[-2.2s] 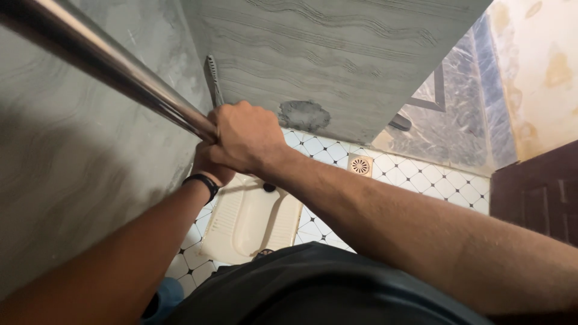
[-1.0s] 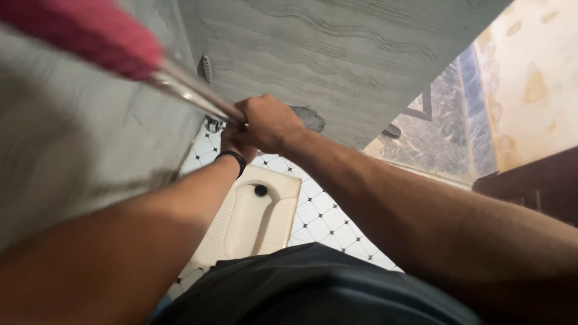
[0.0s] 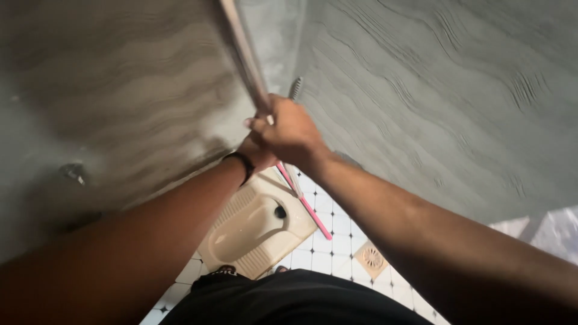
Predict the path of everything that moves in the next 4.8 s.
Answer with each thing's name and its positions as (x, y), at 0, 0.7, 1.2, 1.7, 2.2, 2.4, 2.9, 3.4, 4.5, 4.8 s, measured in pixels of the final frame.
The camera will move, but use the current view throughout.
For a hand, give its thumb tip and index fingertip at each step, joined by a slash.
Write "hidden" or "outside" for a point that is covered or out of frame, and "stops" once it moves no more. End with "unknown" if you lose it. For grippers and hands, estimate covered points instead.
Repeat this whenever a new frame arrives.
floor squeegee with steel pole and pink grip: (262, 104) (326, 138) (363, 165) (357, 201) (381, 166) (376, 146) (312, 154) (287, 188) (283, 174) (284, 177)
left hand: (291, 138)/(291, 133) (240, 213)/(231, 173) (223, 231)/(225, 195) (253, 232)/(254, 202) (248, 232)/(247, 201) (250, 232)/(246, 204) (274, 209)/(260, 176) (280, 195)/(272, 178) (281, 180)/(266, 174) (283, 185)/(267, 179)
right hand: (249, 122)/(260, 114) (326, 95)/(331, 108) (380, 132)/(382, 143) (363, 184)/(370, 188) (462, 108)/(442, 136) (456, 80)/(437, 114) (341, 119)/(334, 131) (284, 178)/(282, 186) (286, 162)/(287, 165) (283, 165)/(282, 170)

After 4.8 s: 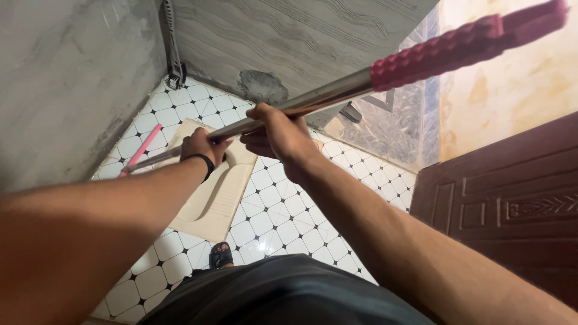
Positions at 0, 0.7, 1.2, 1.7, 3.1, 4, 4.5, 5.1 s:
floor squeegee with steel pole and pink grip: (240, 127) (236, 131) (247, 141) (342, 143) (334, 146) (360, 147) (369, 140) (353, 106)
left hand: (232, 140)/(210, 142) (223, 143)/(194, 134) (237, 156)/(215, 152) (306, 154)/(297, 141) (364, 168)/(357, 166) (391, 184)/(385, 183) (390, 168)/(380, 165) (359, 131)/(350, 122)
right hand: (257, 107)/(249, 115) (257, 111)/(247, 118) (261, 127)/(259, 131) (394, 118)/(371, 128) (377, 193)/(382, 168) (361, 191)/(365, 193) (347, 184)/(354, 183) (317, 147)/(323, 142)

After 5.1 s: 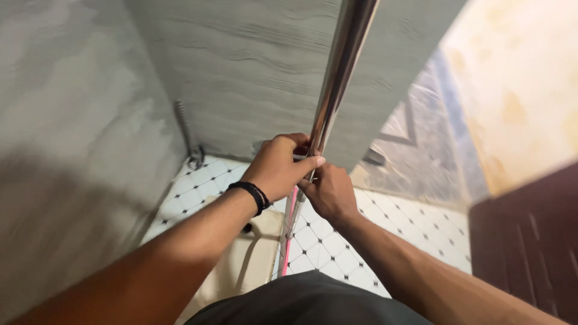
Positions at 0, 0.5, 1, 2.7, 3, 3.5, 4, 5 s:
floor squeegee with steel pole and pink grip: (318, 140) (229, 201) (162, 314) (208, 255) (197, 264) (169, 324) (176, 291) outside
left hand: (319, 161)/(315, 154) (227, 233)/(213, 218) outside (244, 268)/(203, 275) (233, 267)/(199, 286) (185, 322)/outside (200, 294)/(191, 304) outside
right hand: (297, 180)/(305, 175) (224, 222)/(233, 210) (143, 301)/(153, 290) (188, 266)/(186, 260) (169, 275)/(169, 271) outside (148, 319)/(153, 312) outside

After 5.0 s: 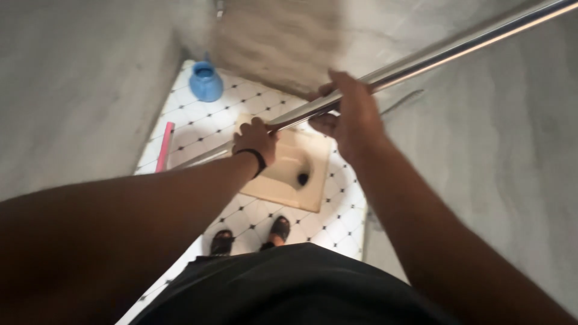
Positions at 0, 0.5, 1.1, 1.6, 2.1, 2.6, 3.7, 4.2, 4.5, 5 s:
floor squeegee with steel pole and pink grip: (303, 113) (292, 126) (376, 99) (287, 118) (338, 119) (353, 121) (302, 138) (347, 105) (341, 101) (306, 119)
left hand: (283, 134)/(263, 128) (271, 148)/(255, 142) (348, 132)/(337, 124) (269, 136)/(254, 127) (302, 147)/(292, 141) (315, 146)/(309, 136) (271, 149)/(267, 145) (315, 134)/(312, 126) (302, 129)/(299, 121) (277, 131)/(276, 126)
right hand: (339, 75)/(328, 89) (312, 97)/(303, 105) (416, 38)/(402, 65) (314, 86)/(305, 100) (375, 75)/(358, 101) (386, 87)/(376, 104) (323, 111)/(318, 123) (366, 49)/(361, 81) (374, 48)/(357, 79) (326, 82)/(323, 100)

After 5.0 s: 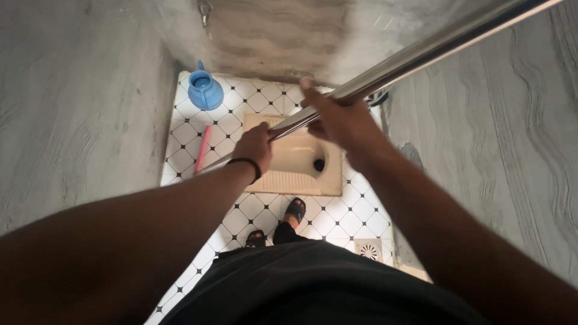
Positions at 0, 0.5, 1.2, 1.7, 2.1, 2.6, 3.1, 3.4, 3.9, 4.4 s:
floor squeegee with steel pole and pink grip: (296, 121) (322, 91) (366, 83) (362, 88) (385, 98) (422, 111) (395, 102) (395, 97) (415, 108) (365, 113)
left hand: (270, 138)/(268, 133) (292, 119)/(290, 107) (323, 110)/(321, 103) (327, 116)/(317, 102) (347, 130)/(334, 105) (378, 140)/(367, 120) (355, 127)/(341, 116) (355, 124)/(343, 112) (368, 132)/(358, 120) (327, 131)/(317, 121)
right hand: (306, 84)/(309, 100) (352, 33)/(336, 68) (419, 14)/(389, 60) (412, 37)/(390, 60) (440, 53)/(420, 74) (483, 58)/(461, 85) (456, 44)/(425, 76) (455, 43)/(429, 70) (480, 57)/(445, 84) (413, 74)/(393, 93)

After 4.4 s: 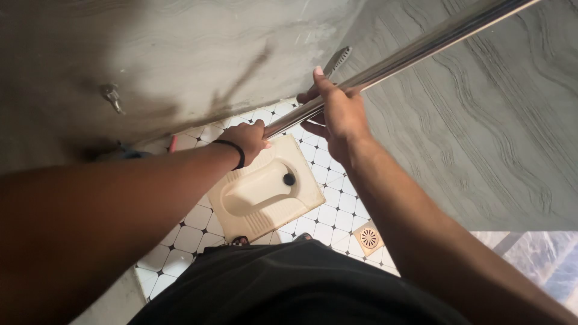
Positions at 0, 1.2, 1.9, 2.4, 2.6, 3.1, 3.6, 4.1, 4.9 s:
floor squeegee with steel pole and pink grip: (296, 116) (282, 106) (317, 112) (354, 108) (357, 103) (336, 102) (355, 113) (348, 112) (358, 119)
left hand: (269, 143)/(258, 136) (264, 129)/(250, 121) (298, 129)/(291, 119) (334, 125)/(325, 117) (332, 117)/(323, 109) (314, 118)/(306, 110) (329, 124)/(325, 116) (316, 123)/(314, 116) (325, 135)/(317, 123)
right hand: (320, 70)/(312, 92) (303, 57)/(300, 77) (356, 70)/(348, 90) (402, 60)/(384, 84) (412, 54)/(388, 81) (379, 65)/(357, 85) (383, 85)/(371, 96) (383, 75)/(368, 91) (395, 82)/(378, 102)

